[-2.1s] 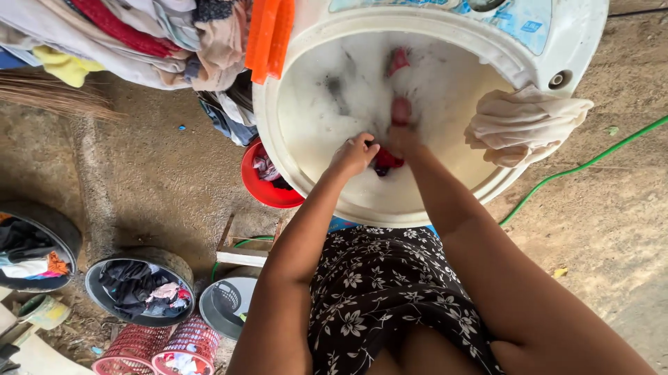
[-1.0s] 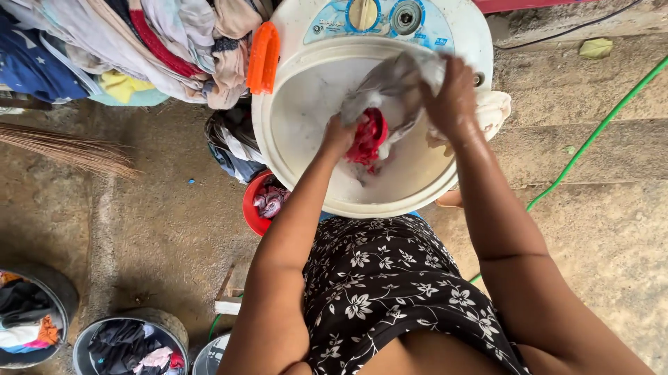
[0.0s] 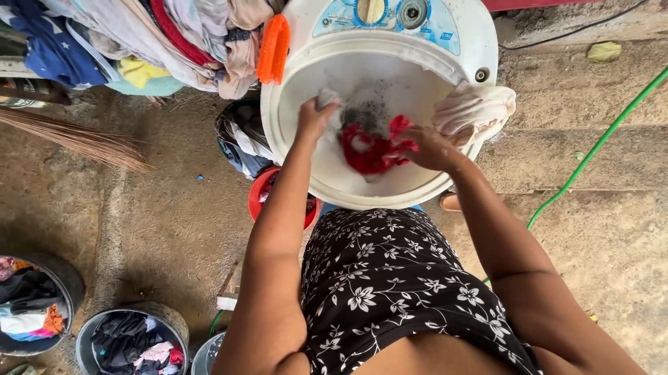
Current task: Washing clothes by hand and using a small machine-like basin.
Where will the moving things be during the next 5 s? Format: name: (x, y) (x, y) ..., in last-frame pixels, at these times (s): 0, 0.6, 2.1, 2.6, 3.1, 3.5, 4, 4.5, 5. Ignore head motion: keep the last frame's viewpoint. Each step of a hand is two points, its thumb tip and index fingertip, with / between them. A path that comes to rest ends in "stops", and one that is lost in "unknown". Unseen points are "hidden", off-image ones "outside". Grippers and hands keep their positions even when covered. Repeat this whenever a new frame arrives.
grey underwear with dark waistband: (330, 108) (378, 105) (392, 114) (399, 127) (383, 121) (388, 105) (394, 104) (378, 113) (415, 124)
left hand: (335, 100)/(332, 101) (359, 103)/(361, 104) (354, 112)/(357, 115) (393, 118)/(392, 114) (382, 105)/(380, 90) (403, 113)/(401, 106) (416, 119)/(409, 112) (382, 129)/(384, 95) (408, 129)/(413, 112)
right hand: (403, 146)/(396, 141) (414, 78)/(408, 83) (420, 70)/(402, 83) (396, 109)/(389, 106) (398, 98)/(386, 97) (423, 73)/(400, 85) (398, 83)/(386, 93) (384, 92)/(378, 104) (416, 73)/(402, 86)

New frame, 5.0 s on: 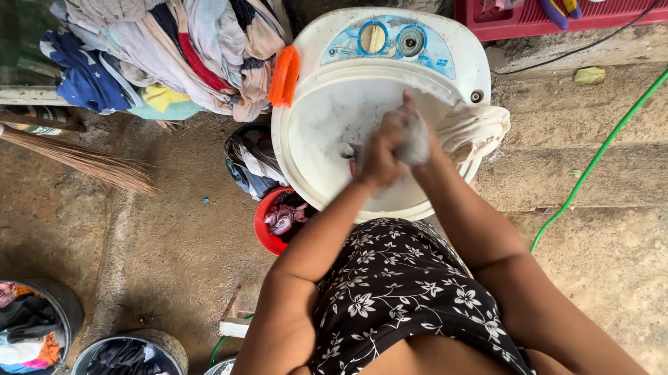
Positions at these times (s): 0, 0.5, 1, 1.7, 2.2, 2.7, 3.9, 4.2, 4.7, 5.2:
grey underwear with dark waistband: (410, 141) (391, 133) (388, 126) (369, 125) (380, 115) (366, 131) (394, 131) (379, 112) (389, 104) (387, 126)
left hand: (405, 145)/(409, 129) (393, 130)/(382, 117) (364, 140)/(363, 114) (318, 135)/(322, 117) (325, 122)/(329, 122) (330, 142)/(329, 142) (359, 152)/(348, 140) (376, 153)/(348, 110) (358, 115)/(354, 74) (377, 131)/(391, 103)
right hand: (410, 95)/(397, 107) (403, 96)/(389, 110) (394, 123)/(413, 89) (409, 125)/(405, 109) (436, 109)/(437, 115) (403, 115)/(399, 107) (394, 137)/(398, 121) (387, 115)/(383, 94) (443, 92)/(442, 85) (405, 114)/(399, 94)

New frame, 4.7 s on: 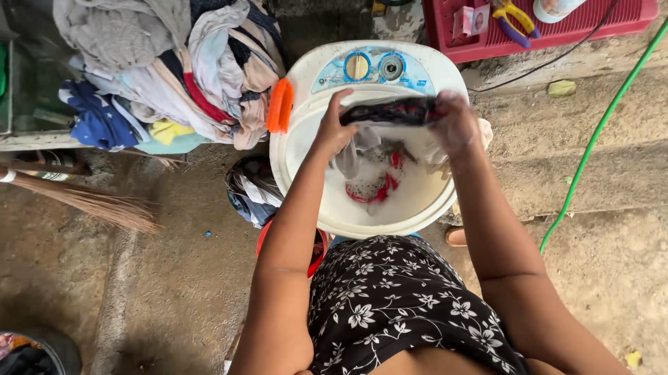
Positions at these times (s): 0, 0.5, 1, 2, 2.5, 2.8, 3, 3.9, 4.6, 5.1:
grey underwear with dark waistband: (388, 117) (388, 136) (384, 115) (344, 140) hidden hidden hidden hidden hidden hidden
pale blue underwear: hidden hidden hidden hidden hidden hidden hidden hidden (391, 98) (396, 134)
left hand: (359, 129)/(354, 91) (380, 142)/(391, 115) (355, 109)/(369, 97) (332, 120)/(331, 132) (290, 181)/(275, 173) (323, 154)/(316, 150) (330, 156)/(323, 153) (338, 146)/(340, 149) (334, 102)/(353, 103) (425, 135)/(409, 130)
right hand: (439, 103)/(437, 97) (406, 124)/(397, 107) (382, 99)/(401, 94) (353, 130)/(357, 130) (340, 156)/(345, 158) (367, 145)/(369, 149) (389, 137)/(394, 138) (371, 159)/(370, 158) (426, 53)/(422, 61) (406, 118)/(388, 110)

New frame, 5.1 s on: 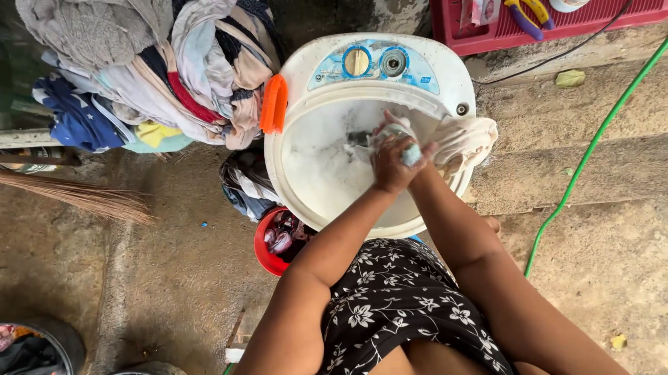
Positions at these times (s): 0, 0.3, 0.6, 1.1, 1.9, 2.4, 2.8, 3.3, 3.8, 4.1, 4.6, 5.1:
pale blue underwear: (399, 141) (369, 124) (368, 131) (369, 136) (346, 147) (373, 172) (375, 174) (378, 176) (392, 169) (376, 164) (361, 178) (376, 168)
left hand: (429, 145)/(413, 140) (378, 108)/(372, 105) (381, 122)/(357, 111) (373, 135)/(370, 128) (314, 117)/(311, 112) (353, 144)/(353, 145) (365, 152)/(366, 154) (351, 137)/(366, 139) (408, 157)/(397, 149) (372, 146)/(372, 148) (351, 170)/(340, 164) (375, 184)/(351, 134)
right hand: (409, 123)/(390, 113) (375, 138)/(374, 127) (386, 141)/(386, 136) (382, 138)/(388, 125) (371, 191)/(373, 172) (373, 140)/(374, 149) (370, 159)/(376, 169) (380, 155)/(379, 155) (402, 161)/(394, 148) (365, 165)/(366, 159) (371, 178)/(372, 175) (380, 142)/(379, 150)

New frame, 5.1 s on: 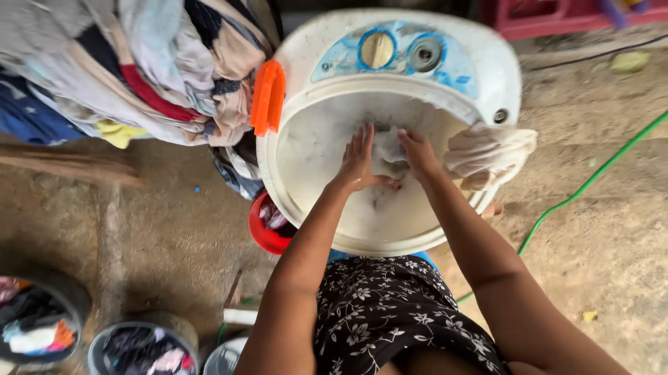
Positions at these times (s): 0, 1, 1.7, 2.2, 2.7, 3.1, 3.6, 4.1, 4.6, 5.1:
red garment: (395, 184) (395, 184) (395, 184) (395, 184) (395, 184) (395, 184) (374, 185) (339, 185) (350, 177) (350, 154)
pale blue underwear: (388, 146) (370, 104) (396, 101) (357, 108) (254, 203) stops
pink garment: hidden hidden hidden hidden hidden hidden (350, 162) (365, 163) (397, 156) (398, 146)
left hand: (390, 185)/(368, 126) (355, 116)/(357, 96) (421, 135)/(417, 122) (336, 100)/(346, 113) (284, 171)/(271, 165) (320, 154)/(317, 143) (324, 155)/(323, 146) (348, 163)/(347, 147) (352, 154)/(348, 128) (356, 145)/(352, 140)
right hand: (399, 133)/(397, 140) (395, 126)/(379, 115) (365, 160)/(367, 144) (340, 155)/(349, 122) (339, 158)/(341, 151) (364, 158)/(367, 155) (362, 163)/(362, 160) (362, 165)/(356, 158) (410, 173)/(401, 179) (422, 126)/(415, 131)

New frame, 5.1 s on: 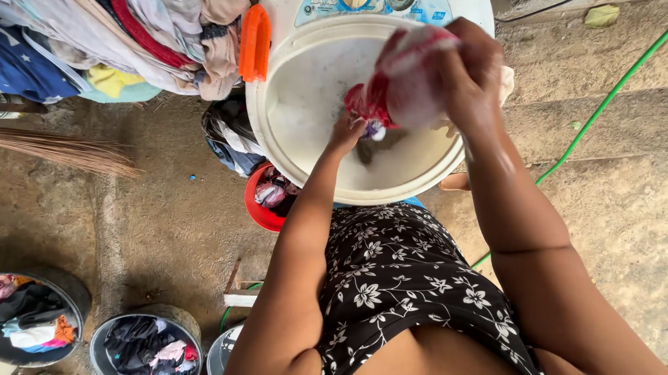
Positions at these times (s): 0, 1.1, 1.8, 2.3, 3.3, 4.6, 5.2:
red garment: (367, 102) (358, 79) stops
pink garment: (415, 81) (364, 128) (359, 137) (356, 143) (364, 144) (353, 121) (358, 136)
dark purple patterned garment: (374, 129) (395, 127) (386, 122) (371, 129) (369, 124) (369, 104) (352, 94)
left hand: (365, 120)/(360, 116) (324, 115)/(308, 107) (352, 123)/(358, 119) (359, 134)/(359, 137) (358, 123)/(364, 118) (347, 115)/(335, 110) (363, 125)/(355, 102)
right hand: (439, 54)/(431, 61) (401, 115)/(398, 112) (421, 94)/(420, 86) (369, 126)/(364, 119) (378, 122)/(373, 115) (399, 99)/(393, 96) (378, 104)/(376, 102)

